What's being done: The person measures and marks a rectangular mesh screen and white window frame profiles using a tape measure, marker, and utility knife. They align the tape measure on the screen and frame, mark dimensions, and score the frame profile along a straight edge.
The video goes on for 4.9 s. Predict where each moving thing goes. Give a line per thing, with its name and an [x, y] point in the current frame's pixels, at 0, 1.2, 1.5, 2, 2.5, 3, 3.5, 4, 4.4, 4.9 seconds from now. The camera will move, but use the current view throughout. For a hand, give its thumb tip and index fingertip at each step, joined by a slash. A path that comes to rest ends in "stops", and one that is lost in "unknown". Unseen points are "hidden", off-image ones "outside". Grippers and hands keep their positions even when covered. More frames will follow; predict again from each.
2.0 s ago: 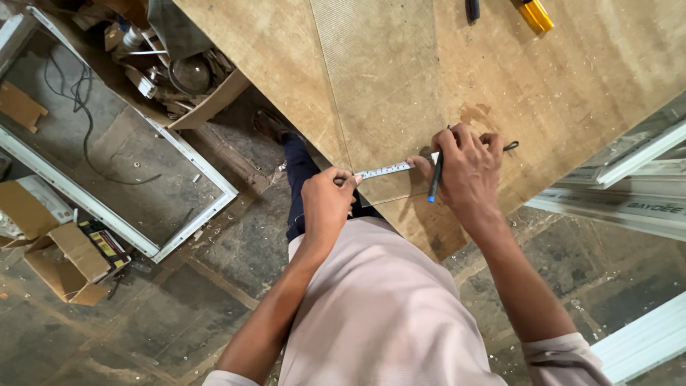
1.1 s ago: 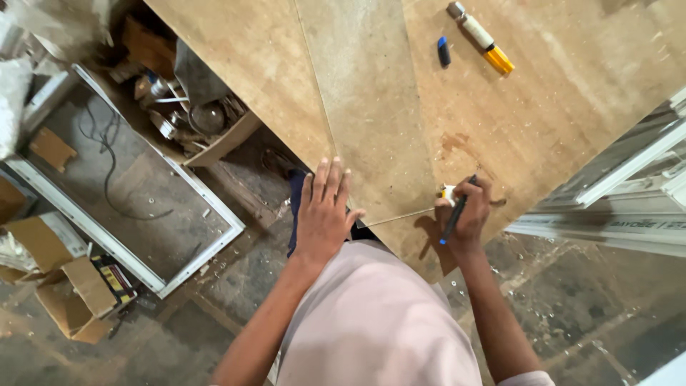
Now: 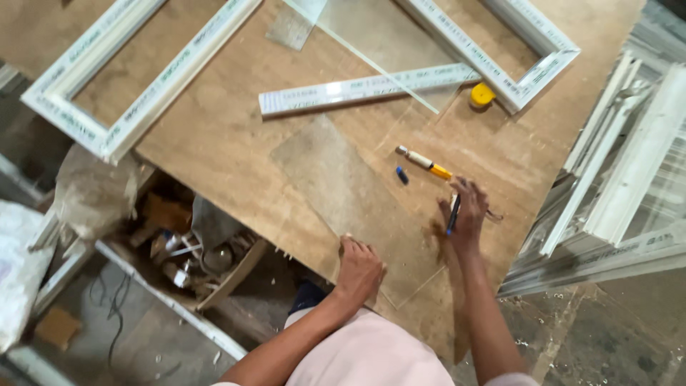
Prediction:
white and orange tape measure: [459, 204] [467, 173] stops
black marker with blue end: [453, 213] [438, 237] [421, 230] [423, 184] [426, 184] [428, 184] stops
black and blue marker cap: [402, 175] [395, 231] hidden hidden hidden hidden hidden hidden hidden hidden
cutter with white and yellow handle: [424, 163] [424, 163] [424, 163] [424, 163] [419, 162] [437, 165] [435, 198] [397, 241] [408, 253] [407, 261]
white profile strip with mitred end: [370, 89] [370, 89] [370, 89] [370, 89] [362, 92] [350, 125] [349, 152] [334, 186] [351, 162] [364, 170]
rectangular mesh-textured translucent sheet: [356, 209] [348, 195] stops
left hand: [386, 265]/[363, 242] [397, 239]/[394, 227] [394, 245]/[397, 237] [337, 125]/[316, 96] [312, 125]/[294, 120] [322, 135]/[331, 155] [319, 172]/[350, 187] [339, 241]/[329, 234] [386, 234]/[371, 229] [345, 180]/[330, 153]
right hand: [442, 199]/[453, 185] [429, 217]/[412, 231] [406, 224]/[385, 222] [432, 189]/[450, 186] [408, 177]/[415, 152] [425, 169]/[431, 160] [428, 207]/[434, 203] [390, 247]/[384, 253] [391, 275]/[404, 241] [383, 281]/[395, 258]

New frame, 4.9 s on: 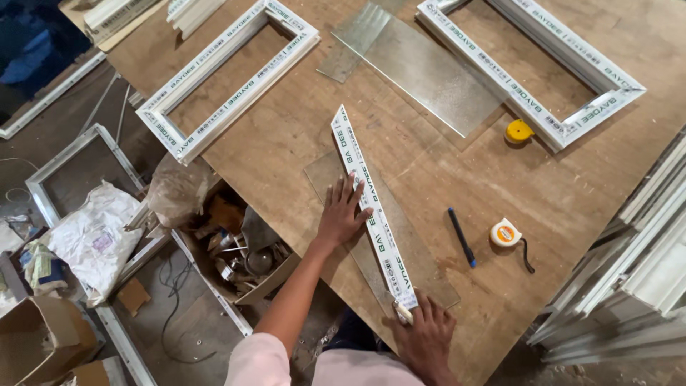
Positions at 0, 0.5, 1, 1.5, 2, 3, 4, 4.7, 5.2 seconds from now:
cutter with white and yellow handle: [406, 315] [431, 332] [431, 330] [436, 322] [434, 326] [436, 326] stops
white profile strip with mitred end: [375, 212] [372, 225] [369, 213] [368, 214] [367, 217] [366, 223] stops
left hand: [371, 211]/[360, 181] [366, 229]/[344, 193] [371, 224]/[351, 188] stops
right hand: [389, 324]/[407, 303] [416, 340]/[433, 337] [416, 342]/[433, 340] [416, 339]/[434, 330] [416, 341]/[431, 333] [414, 345]/[433, 336] stops

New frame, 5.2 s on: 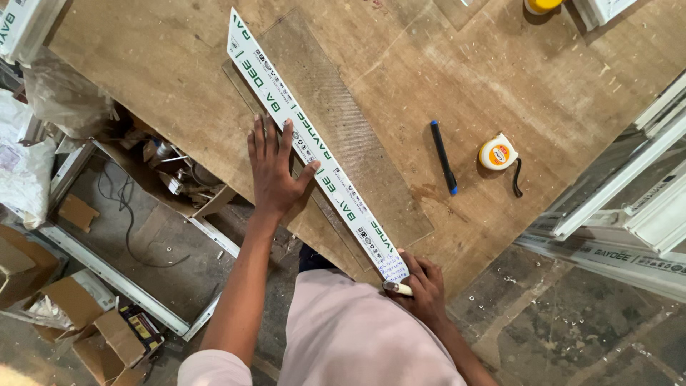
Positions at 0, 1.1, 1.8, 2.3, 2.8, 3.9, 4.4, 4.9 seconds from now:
white and orange tape measure: [497, 153] [497, 153] [497, 153] [508, 148] [338, 209] [233, 176] [251, 146] [236, 153]
cutter with white and yellow handle: [405, 289] [404, 292] [392, 156] [333, 172] [333, 172] hidden hidden hidden
white profile strip with mitred end: [315, 151] [316, 156] [337, 176] [343, 179] [328, 134] stops
long white rectangular window frame: [21, 26] [21, 26] [21, 26] [21, 26] [21, 26] [21, 26] outside outside
left hand: [318, 162]/[287, 120] [317, 163]/[287, 121] [306, 168]/[265, 131] [293, 182]/[256, 150] [264, 218]/[272, 223] [38, 88]/[52, 98] [47, 52]/[13, 26] [52, 50]/[38, 27]
right hand: [383, 288]/[404, 280] [384, 290]/[404, 284] [411, 144]/[424, 137] [480, 155]/[515, 139] [320, 195]/[332, 186] [242, 178]/[249, 178] [198, 131]/[215, 136] [187, 132]/[204, 137]

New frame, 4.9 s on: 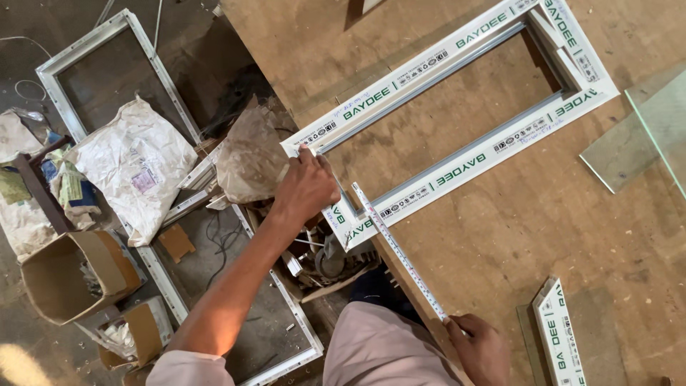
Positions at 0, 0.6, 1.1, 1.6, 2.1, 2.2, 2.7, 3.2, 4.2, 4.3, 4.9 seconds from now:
white and orange tape measure: [460, 330] [451, 325] [447, 328] [437, 323] [442, 320] [443, 321] [437, 325] [425, 331] stops
long white rectangular window frame: [448, 118] [450, 118] [481, 113] [469, 126] [463, 125] [462, 126] [458, 123] [448, 117] stops
left hand: [323, 181]/[317, 153] [343, 195]/[329, 149] [337, 196]/[323, 132] [333, 187]/[319, 128] [330, 186]/[317, 128] [330, 185]/[318, 127] [330, 185]/[320, 125] [329, 182]/[317, 119] stops
right hand: [449, 321]/[451, 321] [443, 317]/[446, 317] [443, 318]/[444, 317] [445, 306]/[444, 313] [453, 301]/[451, 311] [452, 302]/[451, 311] [443, 306]/[443, 313] [428, 317]/[428, 322] stops

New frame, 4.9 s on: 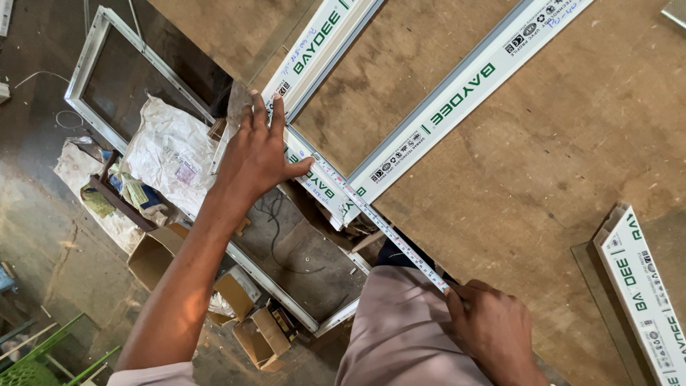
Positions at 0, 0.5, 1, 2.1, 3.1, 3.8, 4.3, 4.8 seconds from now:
white and orange tape measure: [462, 301] [460, 301] [461, 299] [461, 299] [460, 298] [467, 293] [464, 286] [501, 324]
long white rectangular window frame: [416, 45] [415, 47] [417, 46] [419, 45] [419, 46] [413, 44] [383, 56] [400, 56]
left hand: [312, 163]/[274, 96] [311, 163]/[273, 96] [312, 162]/[274, 95] [314, 162]/[275, 95] [312, 165]/[276, 93] [308, 165]/[275, 93] [283, 166]/[258, 129] unknown
right hand: [452, 294]/[454, 295] [452, 294]/[457, 297] [451, 294]/[456, 293] [451, 292]/[456, 293] [451, 292]/[454, 294] [458, 286]/[461, 285] [454, 281]/[452, 282] [494, 313]/[494, 307]

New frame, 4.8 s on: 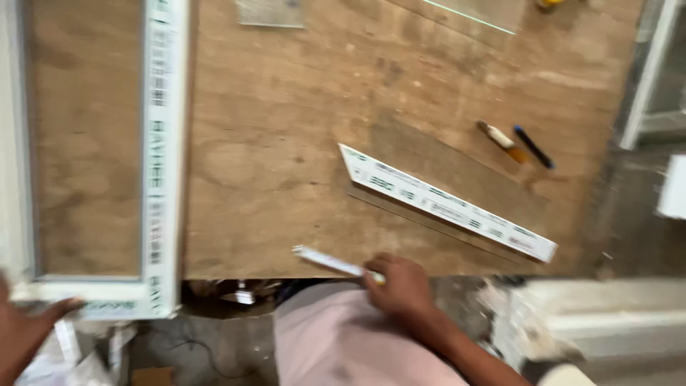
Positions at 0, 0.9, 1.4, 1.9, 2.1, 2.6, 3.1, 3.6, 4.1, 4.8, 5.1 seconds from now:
white and orange tape measure: [379, 279] [370, 262] [327, 188] [280, 7] outside outside outside outside stops
long white rectangular window frame: [156, 139] [177, 124] [148, 153] stops
right hand: [368, 276]/[368, 270] [355, 266]/[360, 258] [309, 189]/[319, 180] [257, 5]/[264, 6] outside outside outside outside/[252, 1] outside outside outside

